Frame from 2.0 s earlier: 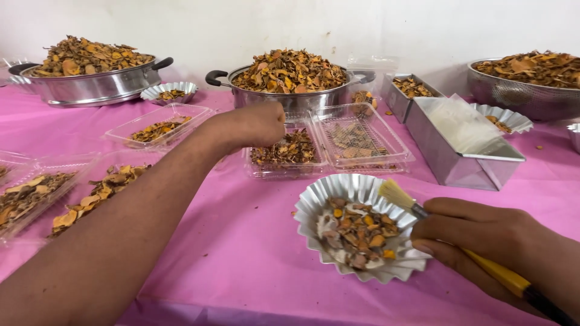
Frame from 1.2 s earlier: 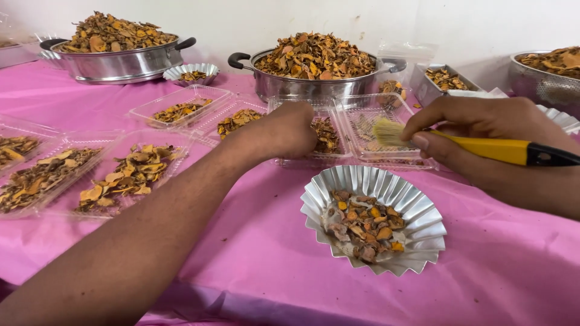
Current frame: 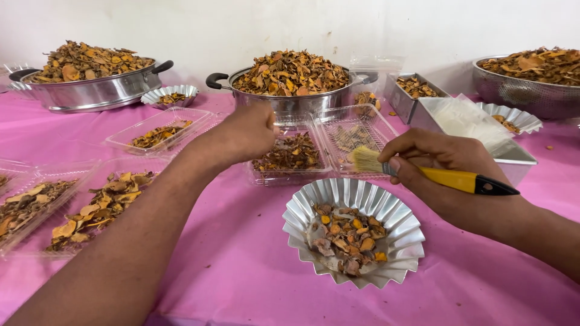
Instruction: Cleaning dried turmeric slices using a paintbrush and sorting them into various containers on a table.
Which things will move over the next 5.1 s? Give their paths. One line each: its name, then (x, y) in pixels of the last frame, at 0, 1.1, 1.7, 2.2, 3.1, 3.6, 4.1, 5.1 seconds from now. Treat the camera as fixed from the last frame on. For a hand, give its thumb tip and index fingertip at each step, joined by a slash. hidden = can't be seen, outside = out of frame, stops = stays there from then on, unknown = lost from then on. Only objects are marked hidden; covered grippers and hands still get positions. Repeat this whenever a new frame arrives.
yellow-handled paintbrush: (433, 176) (436, 188) (423, 157) (380, 125) (381, 148) (425, 113) (408, 144) (453, 112)
small dried turmeric slice: hidden hidden hidden (302, 122) (305, 117) (320, 138) (320, 129) (348, 160)
left hand: (269, 132)/(269, 134) (299, 155)/(281, 160) (294, 136)/(282, 149) (299, 122)/(307, 124) (303, 114)/(300, 112) (314, 133)/(324, 135) (321, 134)/(328, 132) (348, 162)/(348, 167)
right hand: (391, 163)/(383, 164) (394, 175)/(383, 175) (379, 147)/(372, 151) (344, 124)/(341, 136) (342, 142)/(335, 141) (378, 97)/(374, 101) (367, 131)/(363, 137) (405, 89)/(392, 105)

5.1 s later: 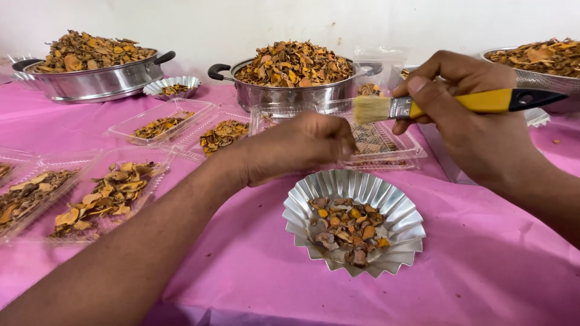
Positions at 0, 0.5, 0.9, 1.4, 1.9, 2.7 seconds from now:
yellow-handled paintbrush: (458, 103) (451, 117) (444, 124) (449, 129) (436, 122) (437, 130)
left hand: (348, 154)/(349, 159) (294, 140)/(293, 138) (293, 146)/(289, 153) (283, 148)/(280, 155) (283, 145)/(279, 153) (283, 145)/(288, 144)
right hand: (408, 79)/(395, 95) (397, 98)/(393, 114) (399, 107)/(394, 119) (404, 110)/(398, 120) (399, 109)/(390, 127) (401, 117)/(392, 129)

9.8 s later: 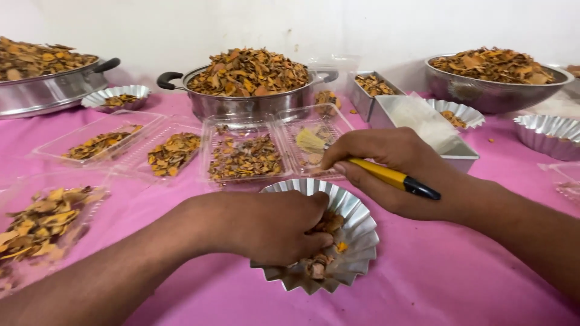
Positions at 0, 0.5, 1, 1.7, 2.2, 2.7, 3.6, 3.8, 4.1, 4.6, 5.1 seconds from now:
yellow-handled paintbrush: (367, 166) (374, 166) (384, 159) (385, 148) (382, 152) (383, 154) (378, 156) (379, 154) (377, 159) (377, 167) (377, 170)
left hand: (328, 239)/(310, 239) (318, 204)/(306, 216) (292, 146)/(288, 153) (260, 164)/(247, 173) (268, 170)/(262, 172) (276, 166)/(271, 161) (253, 155)/(257, 171) (255, 147)/(243, 126) (248, 178)/(238, 176) (251, 161)/(234, 174) (229, 171)/(240, 175)
right hand: (340, 167)/(323, 167) (344, 164)/(326, 150) (350, 153)/(335, 148) (356, 143)/(344, 139) (355, 148)/(342, 144) (354, 152)/(342, 146) (349, 152)/(338, 149) (350, 150)/(340, 147) (347, 156)/(337, 152) (346, 163)/(333, 160) (343, 168)/(331, 165)

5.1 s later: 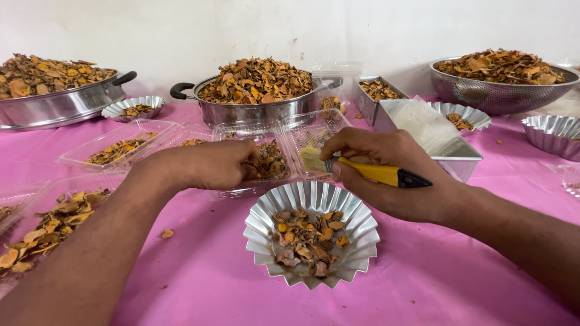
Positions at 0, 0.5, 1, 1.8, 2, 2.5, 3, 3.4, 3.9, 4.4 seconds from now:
yellow-handled paintbrush: (366, 170) (364, 172) (366, 168) (362, 171) (359, 168) (300, 112) (255, 96) (241, 100) (260, 111) (337, 119)
left hand: (232, 174)/(243, 178) (250, 167)/(234, 171) (238, 172)/(238, 178) (230, 166)/(231, 172) (229, 162)/(225, 162) (229, 163)/(214, 157) (227, 170)/(215, 167) (225, 167)/(212, 165) (231, 172)/(217, 166) (266, 168)/(250, 158)
right hand: (334, 169)/(324, 166) (333, 169)/(322, 166) (337, 165)/(324, 160) (333, 169)/(321, 166) (330, 166)/(320, 153) (279, 124)/(271, 112) (249, 113)/(240, 111) (233, 117)/(221, 117) (253, 125)/(243, 123) (322, 128)/(307, 118)

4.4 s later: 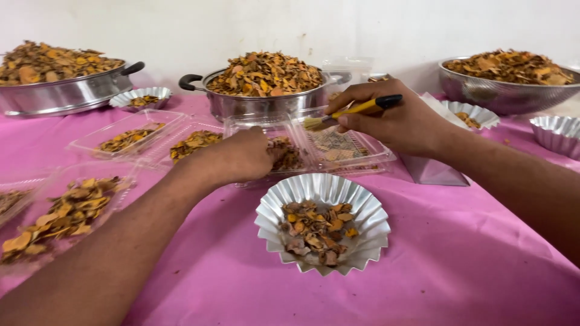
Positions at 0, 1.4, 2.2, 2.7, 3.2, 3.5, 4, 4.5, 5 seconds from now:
yellow-handled paintbrush: (353, 111) (368, 130) (367, 128) (365, 133) (366, 133) (366, 128) (349, 120) (368, 126) (397, 93)
small dried turmeric slice: hidden hidden hidden hidden hidden (265, 130) (274, 103) (286, 116) (296, 121)
left hand: (279, 159)/(261, 149) (266, 158)/(261, 169) (253, 163)/(253, 168) (258, 161)/(261, 166) (264, 149)/(250, 152) (280, 120)/(247, 129) (276, 100)/(268, 94) (285, 115)/(278, 108) (292, 118)/(292, 110)
right hand: (339, 120)/(324, 110) (356, 138)/(340, 131) (353, 137)/(340, 132) (354, 142)/(340, 136) (351, 140)/(338, 132) (346, 130)/(335, 123) (338, 115)/(321, 113) (351, 122)/(333, 121) (372, 91)/(355, 95)

